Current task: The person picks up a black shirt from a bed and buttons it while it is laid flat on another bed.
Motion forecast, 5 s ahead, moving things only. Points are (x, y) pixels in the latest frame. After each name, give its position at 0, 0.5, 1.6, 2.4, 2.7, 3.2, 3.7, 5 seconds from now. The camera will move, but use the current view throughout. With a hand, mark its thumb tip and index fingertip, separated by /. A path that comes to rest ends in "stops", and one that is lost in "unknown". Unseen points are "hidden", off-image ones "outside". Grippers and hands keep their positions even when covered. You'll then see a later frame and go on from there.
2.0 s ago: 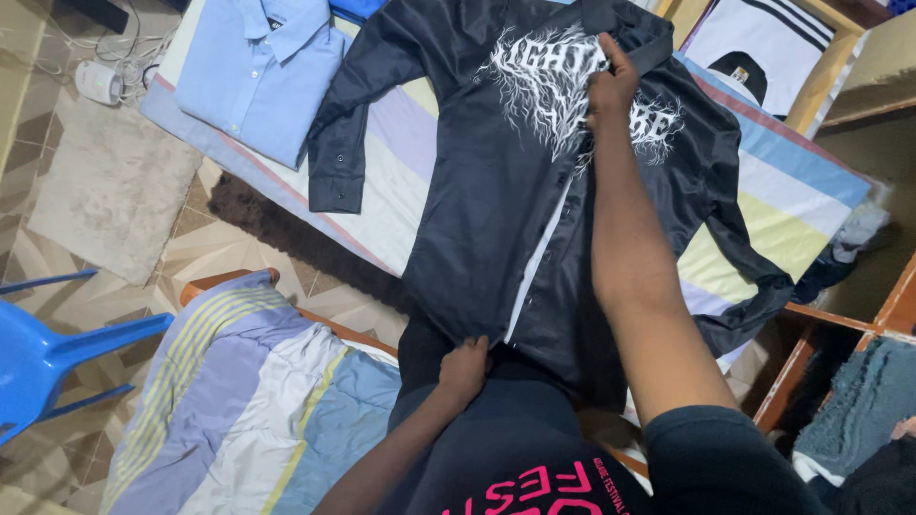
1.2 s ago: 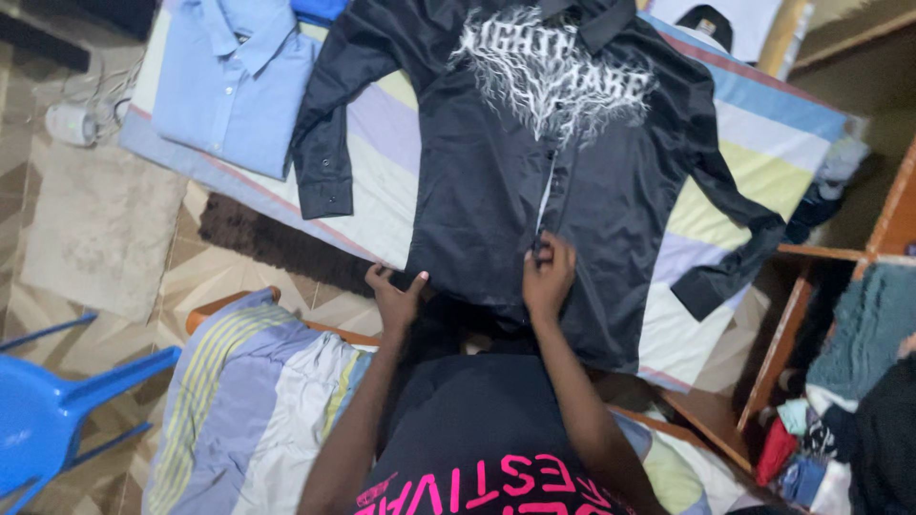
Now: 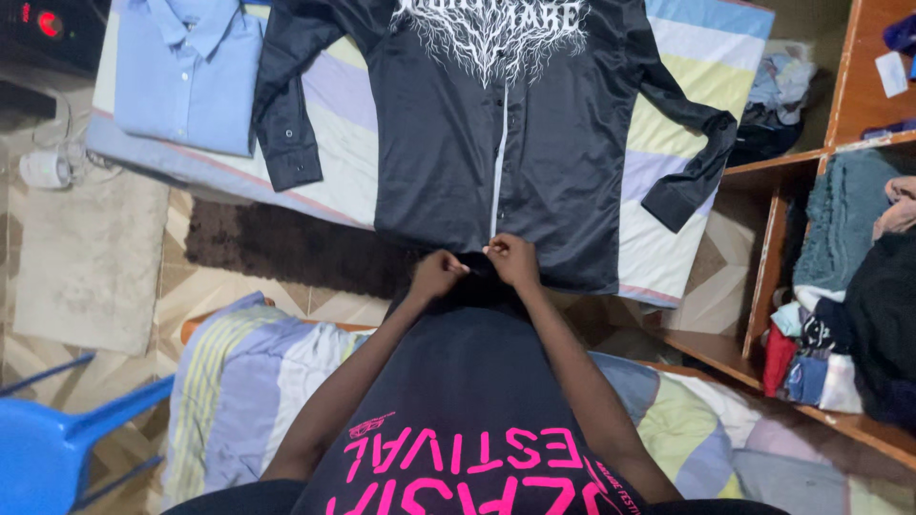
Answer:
left hand: (466, 268)/(453, 267) (503, 255)/(495, 247) (482, 221)/(477, 223) (483, 223)/(476, 222) (520, 230)/(518, 215) (595, 302)/(641, 264) (648, 308)/(695, 287) (551, 285)/(584, 226)
right hand: (486, 247)/(492, 242) (513, 240)/(511, 231) (494, 208)/(487, 204) (505, 218)/(502, 212) (527, 198)/(525, 189) (568, 173)/(538, 173) (626, 192)/(589, 187) (544, 170)/(536, 165)

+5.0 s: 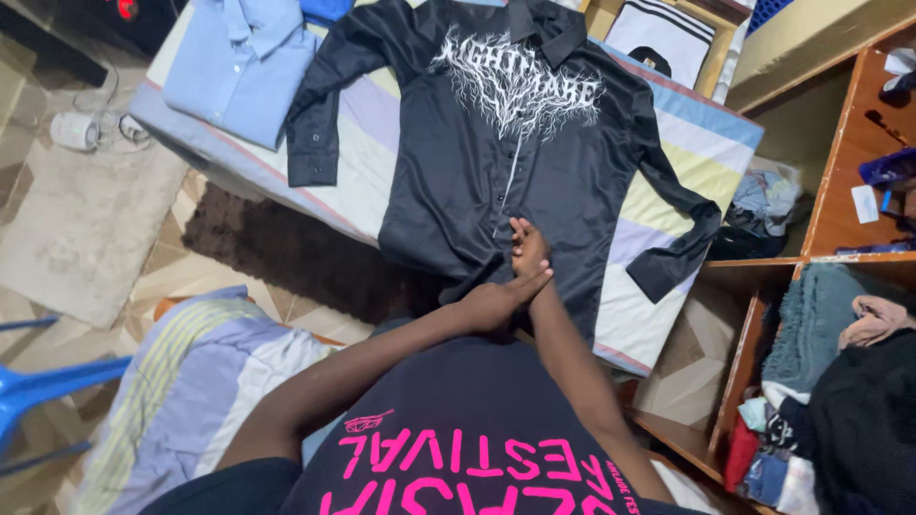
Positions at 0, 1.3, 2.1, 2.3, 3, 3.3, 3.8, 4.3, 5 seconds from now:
left hand: (508, 322)/(547, 270) (462, 262)/(465, 250) (378, 244)/(371, 248) (371, 244)/(368, 250) (456, 258)/(454, 251) (464, 273)/(461, 259) (473, 278)/(466, 267) (488, 303)/(481, 296) (435, 274)/(408, 264)
right hand: (525, 219)/(519, 215) (480, 243)/(486, 251) (488, 265)/(496, 267) (488, 265)/(496, 267) (552, 277)/(578, 279) (580, 301)/(589, 310) (600, 313)/(604, 317) (495, 293)/(495, 292) (508, 293)/(512, 298)

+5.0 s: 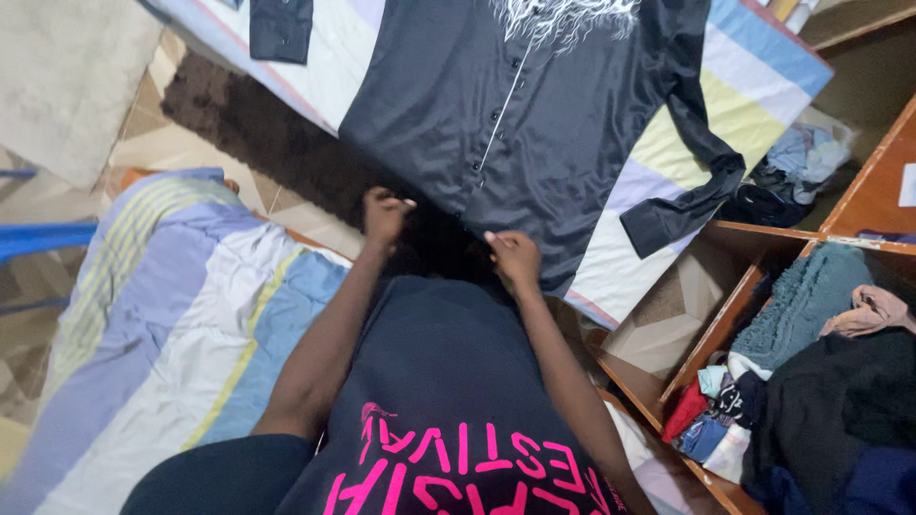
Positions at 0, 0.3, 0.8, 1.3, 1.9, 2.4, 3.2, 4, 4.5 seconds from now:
black button-up shirt with white print: (515, 74) (521, 73) (522, 81) (517, 63) (529, 33) (517, 49) (521, 43) stops
left hand: (414, 201)/(387, 184) (373, 179)/(342, 143) (366, 192)/(365, 177) (375, 84)/(387, 85) (363, 99)/(363, 98) (357, 136)/(349, 135) (441, 161)/(451, 152) (453, 176)/(452, 167) (478, 162)/(473, 156)
right hand: (489, 235)/(492, 241) (524, 271)/(526, 273) (540, 283)/(541, 278) (602, 186)/(599, 181) (594, 190)/(593, 190) (573, 224)/(578, 230) (481, 213)/(489, 183) (482, 188)/(488, 181) (493, 169)/(501, 168)

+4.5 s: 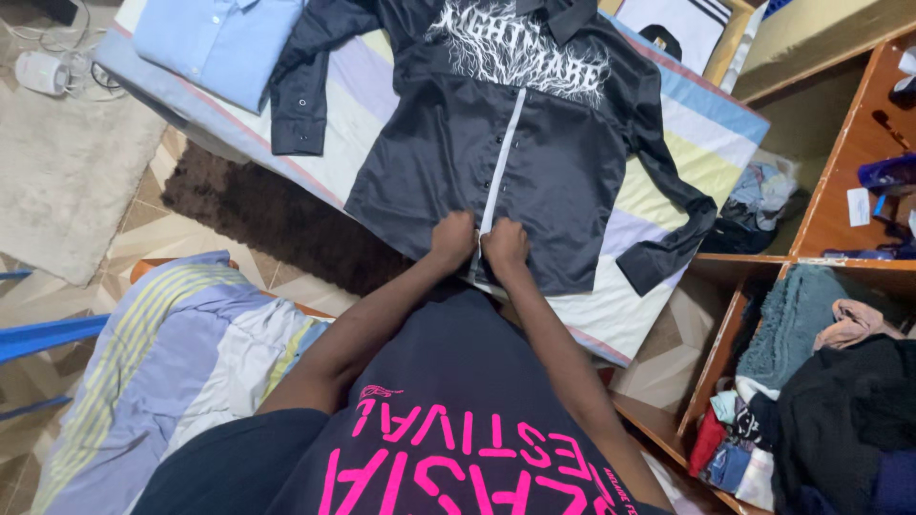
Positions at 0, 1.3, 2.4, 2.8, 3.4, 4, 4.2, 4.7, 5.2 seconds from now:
left hand: (473, 229)/(468, 224) (474, 225)/(469, 228) (474, 223)/(471, 225) (472, 228)/(471, 225) (476, 230)/(467, 232) (387, 200)/(363, 184) (361, 196)/(337, 183) (351, 208)/(342, 209) (410, 209)/(409, 201)
right hand: (487, 234)/(495, 232) (480, 225)/(478, 228) (481, 230)/(480, 234) (474, 229)/(480, 235) (479, 233)/(479, 237) (554, 248)/(582, 240) (579, 267)/(612, 265) (585, 282)/(591, 291) (535, 250)/(546, 247)

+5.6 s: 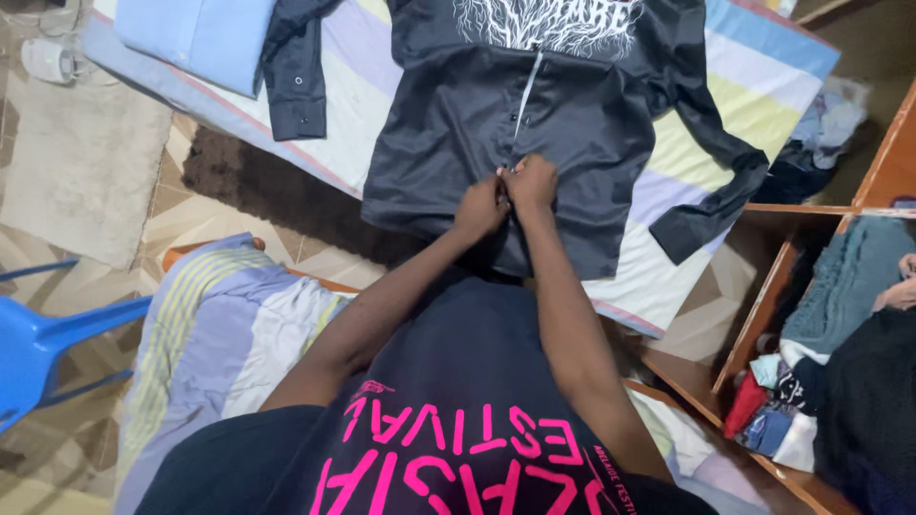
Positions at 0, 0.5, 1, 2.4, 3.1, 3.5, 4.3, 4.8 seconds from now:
black button-up shirt with white print: (525, 94) (525, 86) (526, 86) (522, 79) (526, 75) (526, 80) (532, 86) (522, 88)
left hand: (505, 191)/(500, 187) (499, 168)/(497, 166) (505, 157)/(500, 158) (506, 154)/(498, 152) (422, 130)/(392, 114) (381, 148)/(371, 152) (499, 128)/(497, 124) (503, 129)/(502, 126)
right hand: (502, 167)/(521, 167) (517, 165)/(513, 164) (514, 162)/(511, 163) (513, 163)/(509, 163) (581, 167)/(612, 155) (614, 191)/(626, 198) (513, 138)/(528, 139) (507, 133)/(520, 132)

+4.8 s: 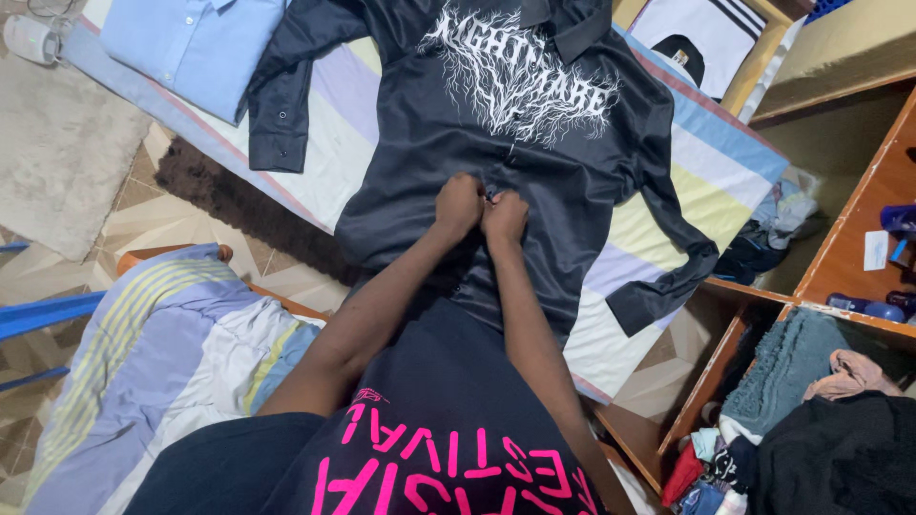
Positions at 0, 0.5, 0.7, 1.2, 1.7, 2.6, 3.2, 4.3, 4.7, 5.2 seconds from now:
black button-up shirt with white print: (505, 157) (508, 158) (505, 161) (504, 156) (507, 160) (506, 161) (502, 160) (518, 135) (521, 151) (486, 191)
left hand: (480, 196)/(480, 193) (482, 194)/(479, 192) (485, 197)/(481, 195) (486, 194)/(480, 193) (485, 192)/(479, 193) (489, 201)/(486, 200) (490, 197)/(480, 195) (389, 52)/(388, 43) (359, 148)/(348, 143) (351, 219)/(339, 206)
right hand: (485, 198)/(497, 200) (498, 207)/(495, 207) (499, 204)/(494, 207) (496, 201)/(499, 195) (498, 204)/(493, 196) (494, 205)/(492, 204) (491, 209)/(492, 209) (680, 172)/(677, 161) (654, 271)/(653, 274) (578, 313)/(577, 323)

